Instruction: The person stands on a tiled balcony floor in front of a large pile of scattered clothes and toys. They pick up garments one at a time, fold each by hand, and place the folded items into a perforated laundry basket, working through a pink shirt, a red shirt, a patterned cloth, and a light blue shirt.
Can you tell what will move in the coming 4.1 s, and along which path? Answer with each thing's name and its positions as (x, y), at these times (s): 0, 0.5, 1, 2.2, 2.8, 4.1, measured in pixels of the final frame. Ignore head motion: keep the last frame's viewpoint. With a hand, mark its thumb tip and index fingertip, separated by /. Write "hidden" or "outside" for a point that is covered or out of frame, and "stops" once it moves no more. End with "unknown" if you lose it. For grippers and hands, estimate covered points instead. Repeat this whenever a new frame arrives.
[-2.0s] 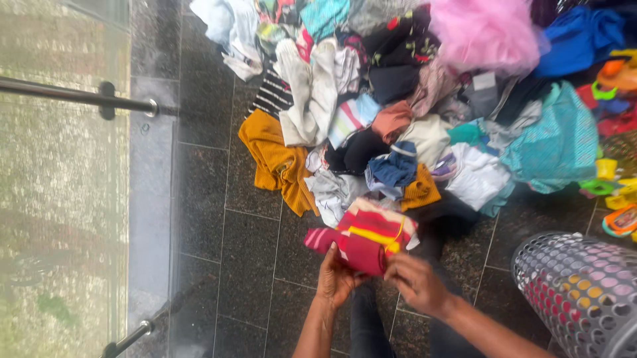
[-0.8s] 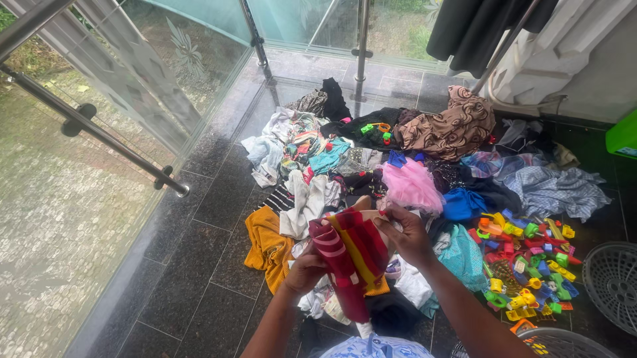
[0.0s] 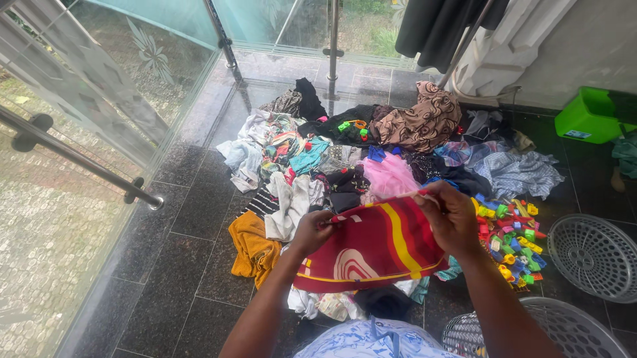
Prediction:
maroon patterned cloth with yellow stripe: (370, 247) (406, 237) (388, 224) (367, 224) (356, 237) (363, 229)
left hand: (333, 226)/(334, 217) (317, 251)/(318, 241) (264, 209)/(267, 207) (177, 188)/(184, 189) (187, 203)/(184, 202) (365, 213)/(366, 209)
right hand: (418, 198)/(419, 199) (489, 167)/(491, 178) (519, 163)/(520, 161) (538, 197)/(539, 189) (533, 202)/(540, 199) (374, 219)/(374, 219)

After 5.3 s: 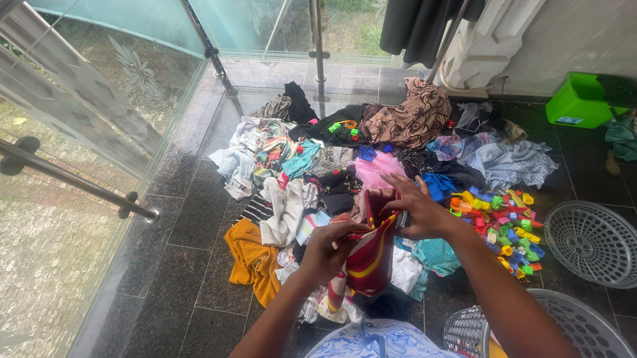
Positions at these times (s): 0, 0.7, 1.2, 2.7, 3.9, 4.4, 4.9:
maroon patterned cloth with yellow stripe: (370, 251) (375, 213) (386, 216) (348, 211) (326, 219) (320, 224) (335, 227)
left hand: (350, 242)/(365, 230) (294, 208)/(303, 191) (302, 217)/(310, 196) (283, 205)/(287, 210) (263, 210)/(256, 189) (251, 204)/(246, 191) (274, 212)/(269, 198)
right hand: (399, 235)/(381, 214) (445, 204)/(456, 165) (456, 183)/(450, 170) (404, 187)/(397, 185) (388, 211)/(380, 190) (376, 210)/(380, 183) (385, 207)/(384, 195)

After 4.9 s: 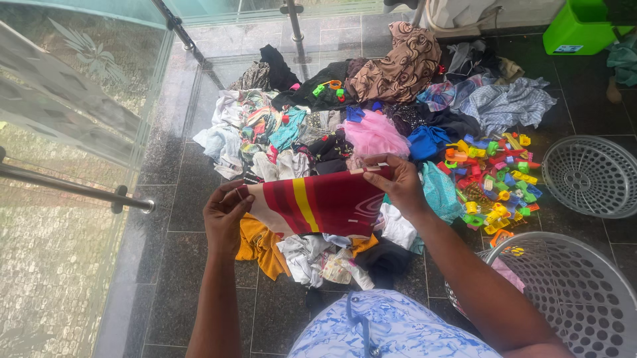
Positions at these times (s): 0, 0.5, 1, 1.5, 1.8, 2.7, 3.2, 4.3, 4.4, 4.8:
maroon patterned cloth with yellow stripe: (317, 204) (326, 199) (328, 204) (325, 204) (334, 238) (327, 220) (325, 201) (326, 212) stops
left hand: (250, 198)/(242, 183) (269, 202)/(261, 181) (260, 202)/(254, 198) (278, 226)/(259, 193) (286, 234)/(284, 219) (274, 213)/(247, 185) (274, 227)/(252, 187) (280, 231)/(279, 211) (281, 231)/(278, 208) (248, 209)/(269, 201)
right hand: (367, 175)/(365, 162) (383, 184)/(376, 161) (387, 176)/(387, 168) (388, 193)/(391, 183) (388, 202)/(376, 198) (376, 186)/(384, 159) (382, 196)/(372, 172) (383, 187)/(374, 184) (371, 205)/(366, 198) (380, 201)/(376, 189)

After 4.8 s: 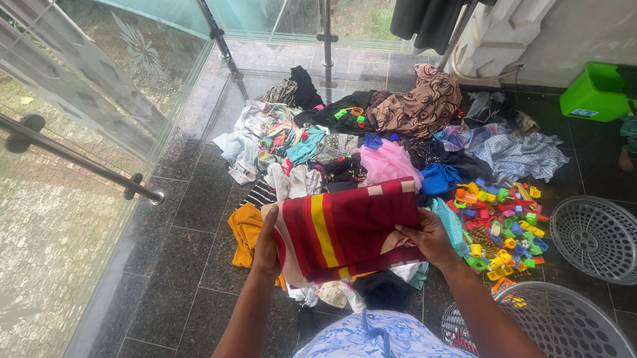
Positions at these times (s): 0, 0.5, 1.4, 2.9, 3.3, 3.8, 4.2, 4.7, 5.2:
maroon patterned cloth with yellow stripe: (346, 231) (348, 231) (345, 246) (337, 221) (347, 235) (346, 232) (350, 233) (356, 226) (358, 227)
left hand: (276, 212)/(295, 209) (316, 235)/(316, 219) (346, 250)/(345, 231) (321, 220)/(340, 222) (317, 222)/(340, 216) (298, 200)/(320, 194) (298, 193)/(323, 193) (319, 215)/(320, 201) (327, 238)/(321, 207)
right hand: (399, 227)/(397, 215) (419, 237)/(410, 186) (350, 267)/(341, 238) (334, 267)/(323, 243) (350, 211)/(357, 180) (383, 211)/(372, 198) (379, 215)/(374, 205) (380, 215)/(377, 201) (396, 197)/(394, 182)

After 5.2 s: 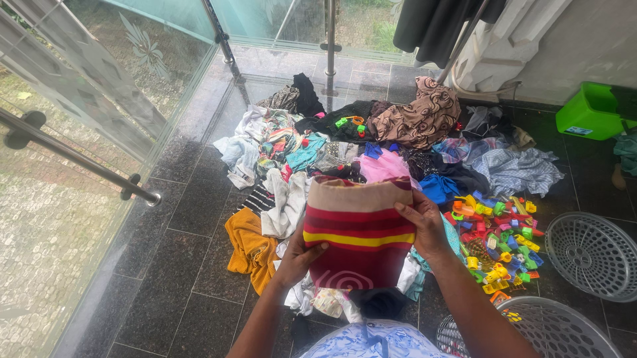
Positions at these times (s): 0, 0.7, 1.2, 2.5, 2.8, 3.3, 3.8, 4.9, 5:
maroon patterned cloth with yellow stripe: (358, 235) (359, 254) (354, 254) (354, 245) (360, 249) (368, 238) (358, 241) stops
left hand: (327, 244)/(321, 214) (341, 286)/(344, 254) (321, 276)/(324, 262) (332, 243)/(333, 222) (325, 226)/(324, 210) (332, 249)/(335, 221) (323, 230)/(318, 216) (306, 232)/(312, 214) (275, 237)/(307, 200)
right hand: (397, 206)/(395, 191) (388, 233)/(376, 226) (390, 271)/(381, 261) (388, 222)/(387, 207) (384, 248)/(379, 206) (400, 205)/(395, 195) (384, 232)/(384, 210) (404, 213)/(409, 207) (408, 208)/(413, 203)

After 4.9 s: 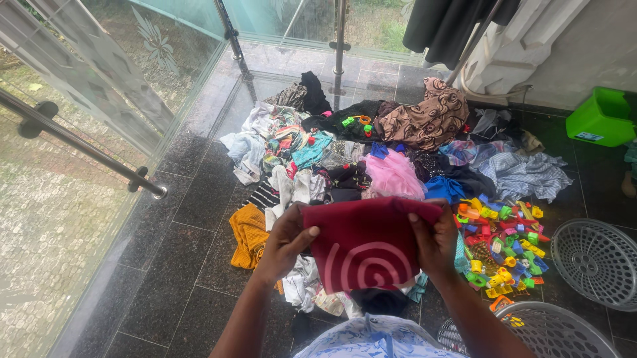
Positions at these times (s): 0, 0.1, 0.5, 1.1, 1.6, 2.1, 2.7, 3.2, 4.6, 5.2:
maroon patterned cloth with yellow stripe: (366, 244) (369, 241) (357, 224) (360, 218) (358, 217) (354, 218) (340, 219) (342, 241) (362, 228) (363, 254)
left hand: (313, 228)/(320, 211) (283, 231)/(315, 196) (328, 238)/(340, 219) (351, 250)/(350, 223) (351, 239)/(341, 210) (353, 241)/(344, 212) (319, 214)/(321, 205) (308, 207)/(315, 198) (356, 269)/(347, 246) (350, 291)/(341, 267)
right hand: (411, 212)/(416, 206) (416, 208)/(421, 203) (385, 215)/(394, 190) (355, 237)/(366, 207) (367, 244)/(363, 213) (363, 247)/(361, 210) (343, 284)/(327, 262) (365, 278)/(355, 256) (397, 238)/(393, 221) (389, 268)/(395, 232)

